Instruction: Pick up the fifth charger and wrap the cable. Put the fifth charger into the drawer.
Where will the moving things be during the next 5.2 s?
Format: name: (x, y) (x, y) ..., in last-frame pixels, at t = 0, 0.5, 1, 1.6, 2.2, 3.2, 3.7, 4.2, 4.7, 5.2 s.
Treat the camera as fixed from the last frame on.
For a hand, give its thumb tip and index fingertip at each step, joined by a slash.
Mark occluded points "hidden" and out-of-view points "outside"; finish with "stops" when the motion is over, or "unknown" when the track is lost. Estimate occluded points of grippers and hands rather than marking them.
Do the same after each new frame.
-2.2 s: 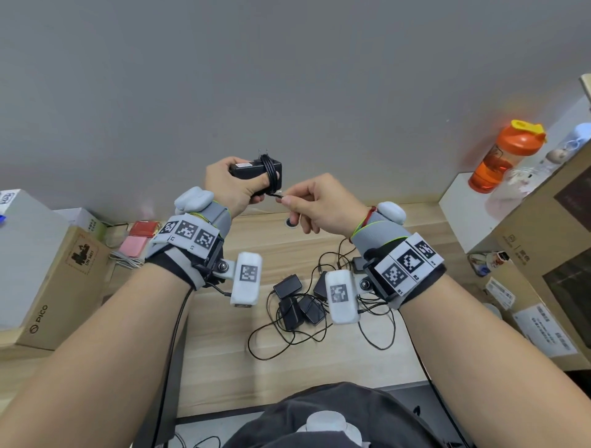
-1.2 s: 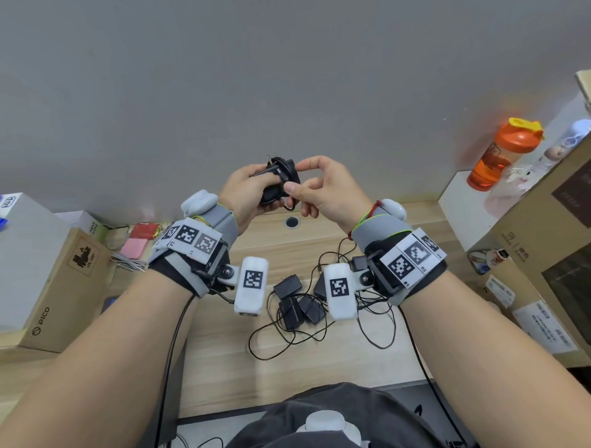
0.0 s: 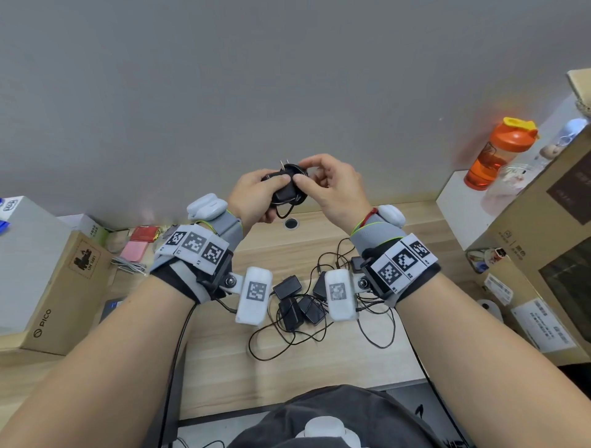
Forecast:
black charger with cable: (287, 187) (285, 191) (284, 192) (293, 219) (326, 288) (471, 406) (457, 434) (444, 430) (443, 428) hidden
left hand: (285, 177)/(287, 182) (290, 158)/(279, 188) (294, 165)/(294, 186) (303, 230)/(296, 226) (326, 304)/(327, 286) (491, 437)/(458, 403) outside/(419, 439) outside outside/(406, 447) (438, 438)/(425, 428)
right hand: (298, 177)/(299, 168) (303, 176)/(307, 175) (300, 160)/(302, 164) (298, 185)/(305, 195) (339, 260)/(344, 274) (475, 408)/(474, 389) (458, 436)/(464, 418) (450, 429)/(455, 414) (450, 430)/(459, 416) (445, 423)/(444, 417)

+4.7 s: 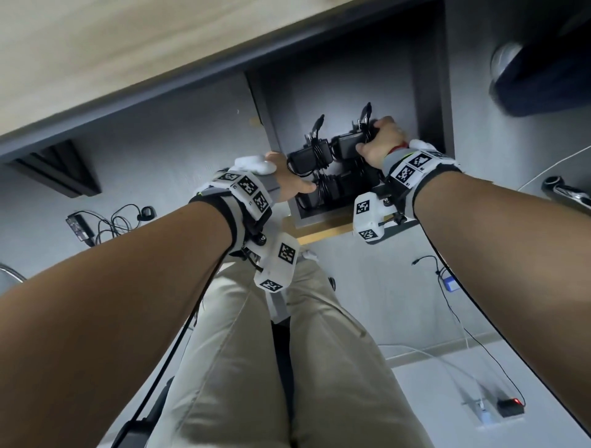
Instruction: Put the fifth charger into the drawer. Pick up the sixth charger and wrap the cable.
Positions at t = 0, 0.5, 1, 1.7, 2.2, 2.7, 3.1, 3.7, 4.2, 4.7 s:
left hand: (317, 184)/(289, 178) (309, 159)/(296, 148) outside outside outside unknown
right hand: (359, 145)/(378, 124) (332, 133)/(336, 125) outside outside outside unknown

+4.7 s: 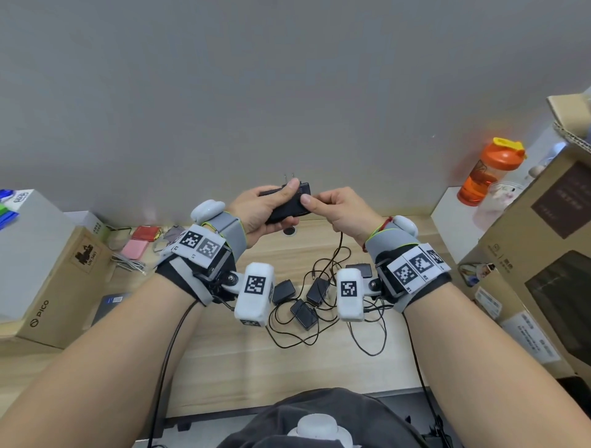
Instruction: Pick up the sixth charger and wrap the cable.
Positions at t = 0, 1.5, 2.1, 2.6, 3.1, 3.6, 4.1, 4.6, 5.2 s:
black charger with cable: (286, 202) (281, 191) (287, 209) (301, 212) (295, 175) (284, 190) (297, 190) (276, 167) (284, 199)
left hand: (298, 182)/(297, 195) (295, 186)/(286, 191) (304, 212)/(291, 209) (314, 221)/(303, 212) (312, 173)/(301, 176) (301, 194)/(285, 191) (312, 197)/(298, 191) (293, 160)/(279, 166) (300, 208)/(285, 202)
right hand: (305, 195)/(301, 207) (295, 212)/(289, 224) (299, 186)/(308, 193) (306, 180)/(314, 191) (309, 189)/(307, 200) (306, 171)/(305, 182) (315, 165)/(315, 177) (295, 190)/(288, 199) (302, 175)/(307, 181)

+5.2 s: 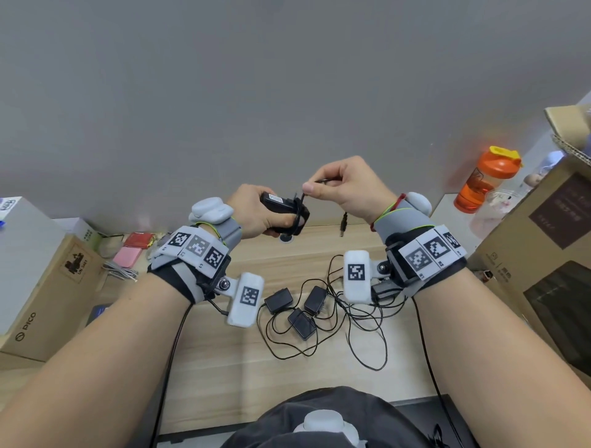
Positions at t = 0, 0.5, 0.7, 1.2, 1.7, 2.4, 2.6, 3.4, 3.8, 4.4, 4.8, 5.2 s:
black charger with cable: (285, 212) (300, 198) (295, 188) (266, 176) (271, 181) (286, 182) (289, 182) (283, 193) (285, 201) (290, 204) (291, 213) (310, 239)
left hand: (300, 220)/(285, 213) (318, 201)/(301, 197) (314, 185)/(299, 187) (276, 164)/(270, 173) (287, 172)/(279, 168) (284, 177)/(284, 167) (289, 181)/(286, 167) (278, 182)/(281, 189) (290, 176)/(290, 198) (314, 215)/(301, 211) (305, 224)/(301, 219) (325, 258)/(317, 243)
right hand: (303, 187)/(308, 192) (314, 172)/(312, 192) (306, 184)/(304, 202) (292, 203)/(297, 222) (286, 199)/(285, 195) (288, 195)/(307, 177) (294, 186)/(309, 181) (301, 179)/(297, 174) (308, 179)/(310, 183) (307, 180)/(310, 186) (307, 188)/(311, 196) (323, 222)/(331, 226)

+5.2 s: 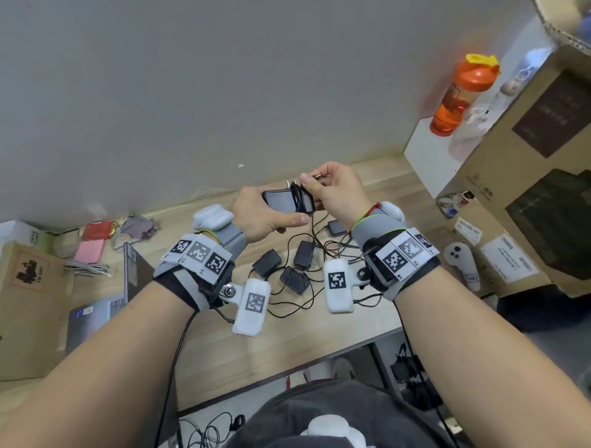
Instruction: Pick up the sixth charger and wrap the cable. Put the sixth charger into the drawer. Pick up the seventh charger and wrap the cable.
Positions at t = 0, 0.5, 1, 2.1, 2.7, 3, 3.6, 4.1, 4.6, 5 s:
black charger with cable: (289, 200) (348, 259) (428, 311) (455, 356) (455, 356) (463, 367) hidden hidden hidden hidden
black charger with cable: (295, 280) (295, 280) (295, 280) (295, 280) (295, 280) (295, 280) (295, 280) (294, 281) (299, 280) (296, 245)
left hand: (309, 218)/(298, 203) (364, 276)/(352, 249) (421, 321)/(407, 305) (444, 395)/(401, 367) (430, 389)/(398, 368) (435, 375)/(413, 366) (361, 304)/(353, 304) (291, 295)/(291, 292) (297, 284)/(289, 274) (296, 232)/(298, 245)
right hand: (300, 178)/(310, 181) (353, 245)/(353, 258) (431, 314)/(428, 301) (462, 353)/(469, 343) (460, 358)/(476, 358) (460, 356)/(460, 357) (390, 294)/(386, 301) (300, 276)/(299, 284) (298, 296)/(304, 274) (299, 261)/(296, 234)

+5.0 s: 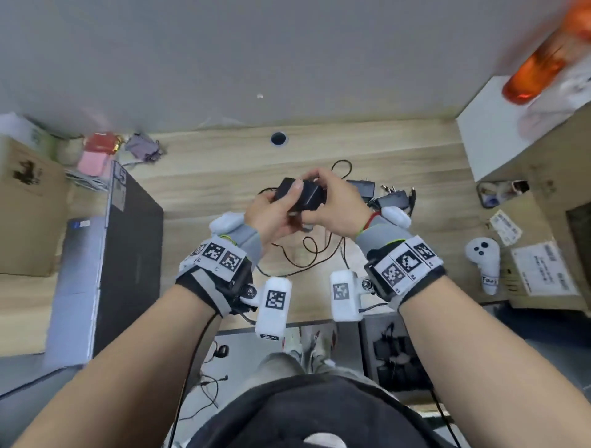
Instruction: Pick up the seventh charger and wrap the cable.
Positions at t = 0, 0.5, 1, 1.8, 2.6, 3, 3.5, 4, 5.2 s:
black charger with cable: (301, 195) (278, 114) (259, 126) (255, 74) (244, 88) (233, 77) (257, 111) (261, 68) (269, 60)
left hand: (301, 181)/(301, 196) (273, 87)/(278, 101) (260, 76)/(260, 92) (236, 46)/(241, 74) (234, 71)/(236, 75) (238, 42)/(230, 57) (278, 106)/(253, 107) (268, 15)/(256, 49) (286, 22)/(260, 36)
right hand: (298, 215)/(302, 183) (288, 157)/(303, 71) (263, 124)/(264, 143) (255, 75)/(252, 88) (270, 75)/(263, 87) (257, 91)/(264, 114) (274, 64)/(291, 72) (272, 81)/(265, 108) (298, 11)/(298, 52)

